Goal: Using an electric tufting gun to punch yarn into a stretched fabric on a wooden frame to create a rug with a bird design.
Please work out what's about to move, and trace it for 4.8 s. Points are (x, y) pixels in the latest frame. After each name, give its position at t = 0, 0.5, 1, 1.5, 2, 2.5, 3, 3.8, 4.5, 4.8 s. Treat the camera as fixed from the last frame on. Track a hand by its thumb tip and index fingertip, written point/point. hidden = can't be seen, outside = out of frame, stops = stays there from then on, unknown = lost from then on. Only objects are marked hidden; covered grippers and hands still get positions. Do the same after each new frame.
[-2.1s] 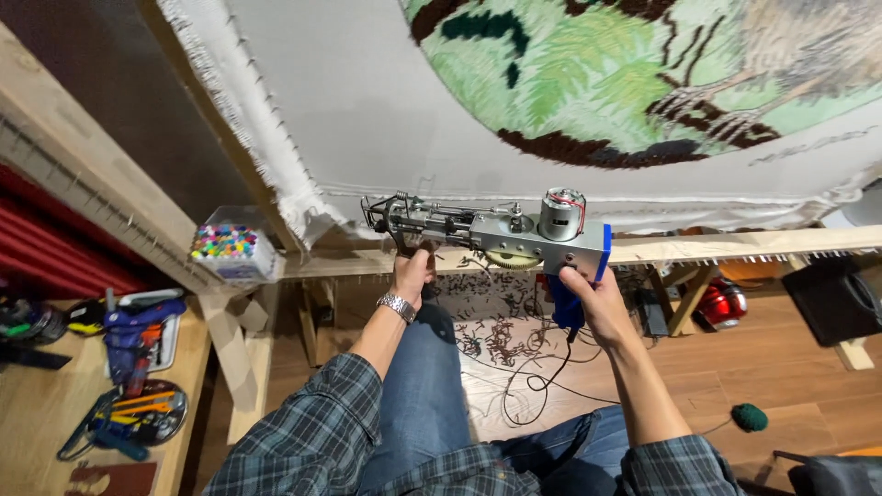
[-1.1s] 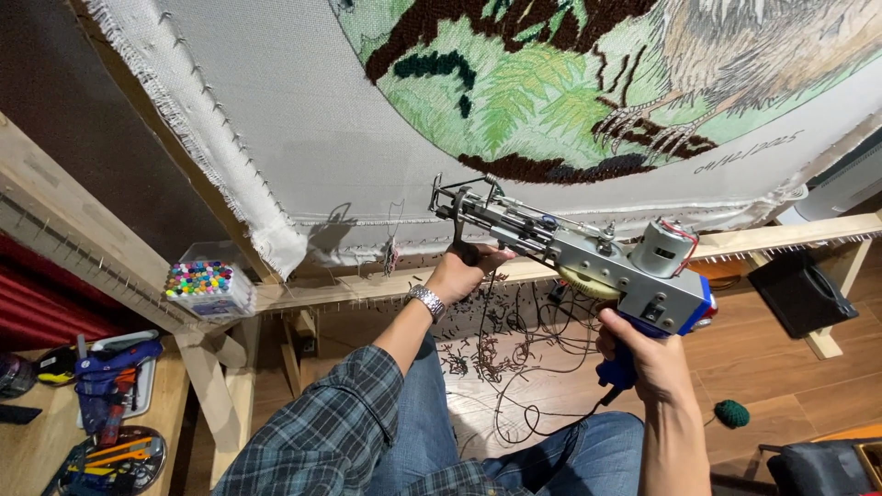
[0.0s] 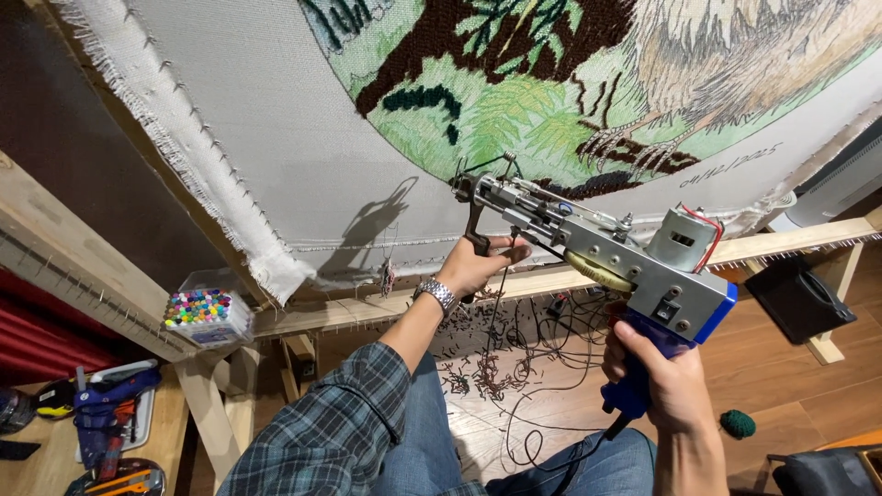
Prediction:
silver and blue electric tufting gun: (617, 258) (599, 249) (588, 245) (553, 210) (553, 210) (582, 233) (618, 262) (622, 265) (604, 263) (588, 256)
left hand: (523, 253)/(521, 242) (512, 235)/(506, 234) (512, 231)/(500, 228) (491, 203)/(483, 201) (495, 194)/(489, 188) (504, 210)/(499, 207) (528, 227)/(528, 233) (523, 251)/(526, 262) (512, 259)/(507, 259) (505, 246)/(498, 240)
right hand: (617, 326)/(627, 329) (591, 316)/(601, 323) (582, 311)/(584, 306) (540, 266)/(542, 270) (539, 265)/(539, 285) (576, 300)/(578, 315) (615, 335)/(616, 316) (619, 337)/(632, 338) (602, 332)/(608, 332) (584, 328)/(593, 331)

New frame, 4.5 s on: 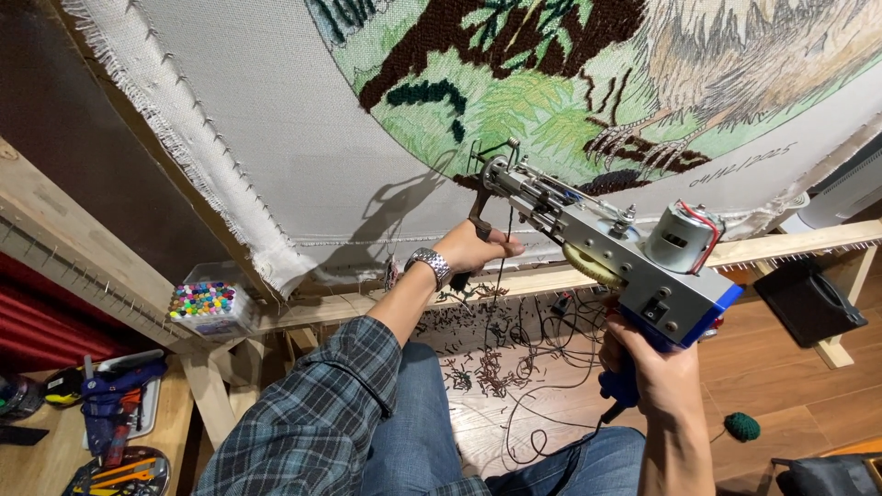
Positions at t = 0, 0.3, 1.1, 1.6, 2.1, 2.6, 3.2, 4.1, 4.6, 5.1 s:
silver and blue electric tufting gun: (615, 255) (599, 247) (574, 235) (555, 217) (566, 213) (615, 258) (609, 272) (568, 228) (576, 223) (606, 251)
left hand: (523, 250)/(517, 250) (516, 237)/(508, 231) (501, 223)/(494, 217) (485, 210)/(477, 201) (491, 201)/(483, 198) (531, 230)/(523, 247) (503, 258)/(517, 257) (506, 213)/(504, 213) (512, 205)/(510, 199) (529, 227)/(522, 245)
right hand: (611, 323)/(618, 323) (594, 318)/(603, 322) (562, 300)/(570, 303) (532, 279)/(528, 277) (544, 276)/(536, 274) (600, 336)/(607, 346) (593, 347)/(594, 339) (548, 300)/(548, 291) (557, 298)/(558, 289) (600, 326)/(611, 325)

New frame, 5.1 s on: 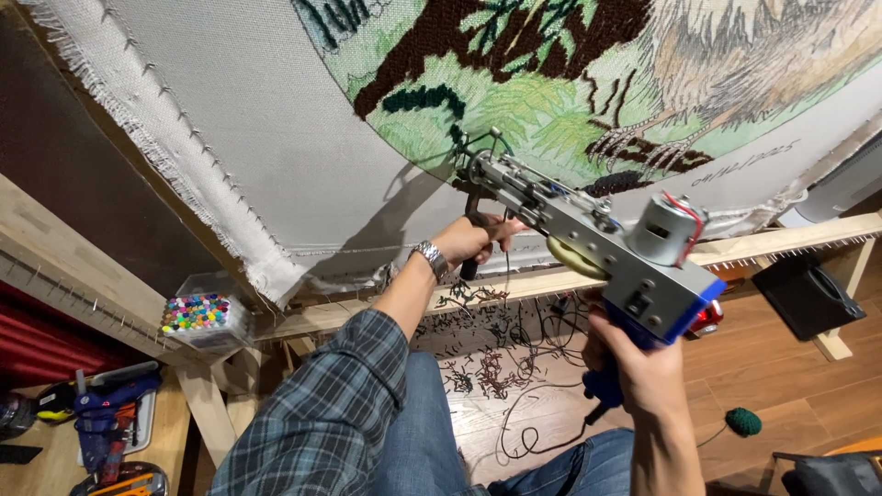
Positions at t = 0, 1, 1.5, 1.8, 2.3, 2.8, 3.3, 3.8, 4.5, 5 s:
silver and blue electric tufting gun: (599, 247) (605, 263) (576, 234) (565, 225) (575, 223) (624, 258) (655, 272) (640, 283) (633, 278) (615, 271)
left hand: (522, 224)/(516, 242) (525, 253)/(506, 267) (513, 227)/(501, 232) (505, 216)/(503, 215) (513, 209)/(510, 197) (536, 239)/(546, 240) (477, 220)/(484, 201) (475, 265)/(479, 233) (531, 267)/(533, 274) (524, 265)/(513, 270)
right hand: (595, 322)/(605, 321) (597, 333)/(602, 330) (561, 305)/(570, 314) (554, 295)/(556, 299) (561, 295)/(562, 290) (614, 329)/(628, 333) (642, 344)/(660, 358) (631, 353)/(630, 340) (629, 353)/(630, 342) (606, 346)/(611, 340)

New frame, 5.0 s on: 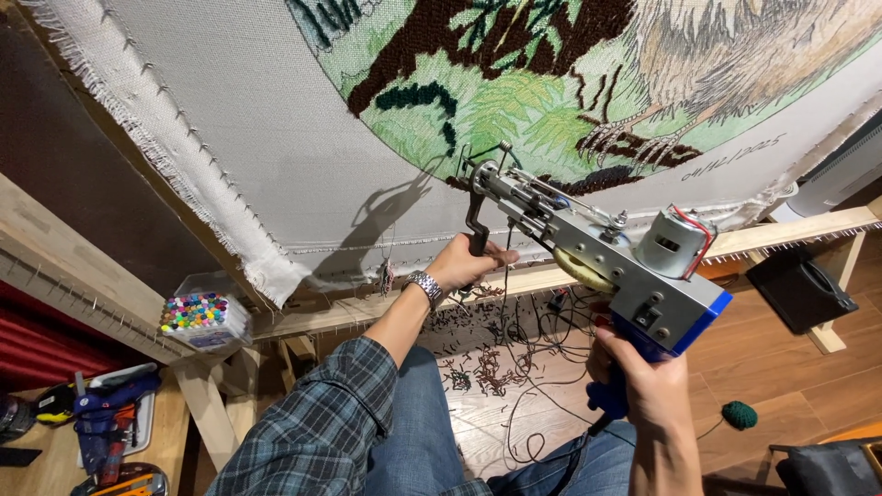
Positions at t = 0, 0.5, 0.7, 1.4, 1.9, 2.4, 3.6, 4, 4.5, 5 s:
silver and blue electric tufting gun: (606, 260) (584, 244) (571, 233) (554, 215) (593, 241) (645, 263) (626, 268) (621, 263) (604, 251) (557, 217)
left hand: (518, 257)/(507, 262) (508, 248)/(500, 248) (505, 239)/(501, 231) (498, 220)/(491, 204) (516, 235)/(519, 225) (547, 253)/(550, 231) (538, 270)/(531, 272) (528, 271)/(520, 270) (529, 261)/(520, 259) (507, 217)/(503, 210)
right hand: (598, 332)/(603, 326) (577, 317)/(580, 314) (562, 302)/(566, 311) (547, 288)/(542, 282) (595, 321)/(607, 311) (634, 345)/(638, 338) (622, 342)/(622, 330) (615, 333)/(613, 323) (598, 324)/(612, 328) (546, 282)/(550, 299)

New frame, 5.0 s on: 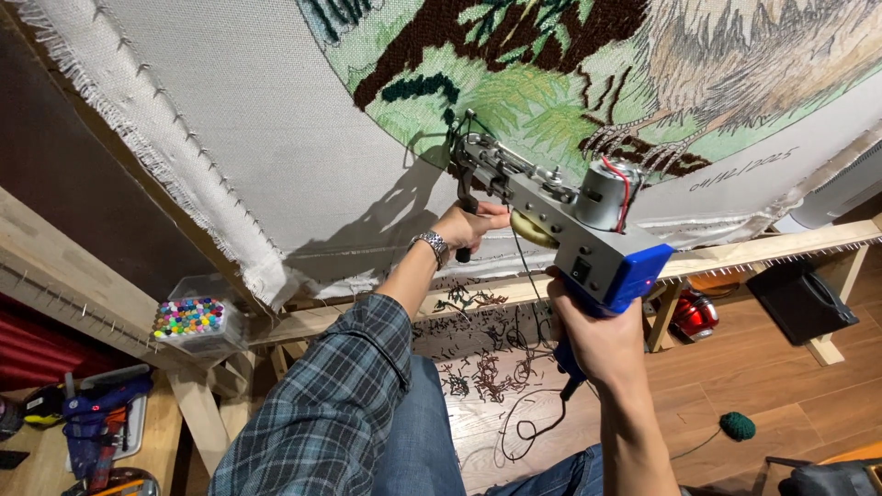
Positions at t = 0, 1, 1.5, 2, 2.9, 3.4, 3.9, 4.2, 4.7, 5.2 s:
silver and blue electric tufting gun: (562, 220) (624, 257) (644, 267) (610, 254) (587, 223) (606, 236) (658, 260) (658, 266) (657, 269) (669, 275)
left hand: (511, 219)/(507, 212) (542, 237)/(550, 238) (548, 264)/(542, 270) (524, 264)/(528, 262) (527, 225)/(523, 207) (530, 225)/(523, 210) (532, 243)/(542, 218) (458, 165)/(466, 165) (483, 214)/(491, 202) (476, 152)/(482, 176)
right hand: (552, 286)/(556, 304) (623, 332)/(634, 323) (639, 348)/(648, 346) (610, 331)/(618, 330) (584, 297)/(581, 287) (602, 309)/(605, 320) (653, 337)/(663, 337) (649, 336)/(661, 332) (650, 342)/(666, 347) (666, 350)/(671, 346)

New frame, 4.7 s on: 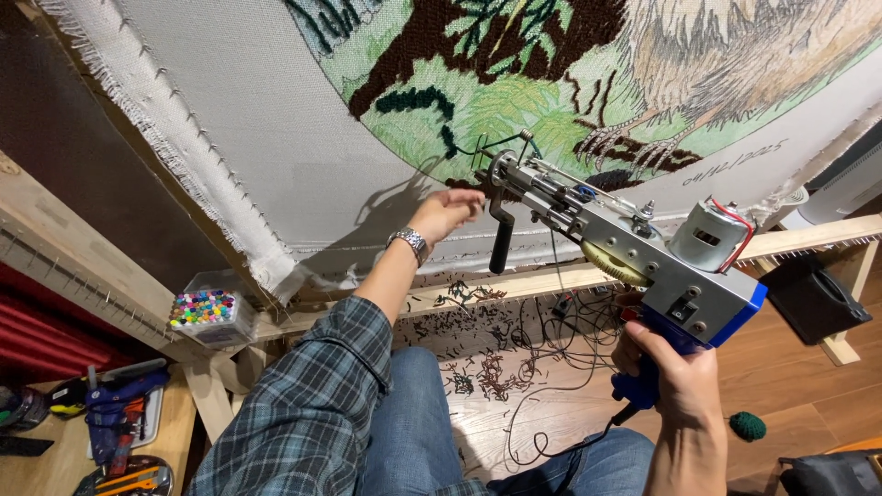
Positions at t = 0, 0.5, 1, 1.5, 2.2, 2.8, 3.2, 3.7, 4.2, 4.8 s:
silver and blue electric tufting gun: (635, 255) (646, 260) (644, 278) (643, 288) (639, 279) (600, 269) (588, 250) (573, 237) (554, 227) (564, 225)
left hand: (475, 210)/(483, 199) (463, 148)/(474, 174) (526, 253)/(532, 229) (547, 267)/(545, 277) (548, 263)/(531, 276) (522, 240)/(515, 239) (517, 229)/(510, 226) (509, 218)/(506, 221) (492, 217)/(489, 215) (499, 215)/(498, 213)
right hand: (629, 325)/(645, 330) (644, 331)/(649, 328) (645, 347)/(638, 324) (649, 358)/(661, 343) (647, 347)/(632, 322) (605, 331)/(603, 315) (592, 315)/(591, 307) (570, 297)/(573, 295) (546, 291)/(539, 282) (558, 292)/(553, 282)

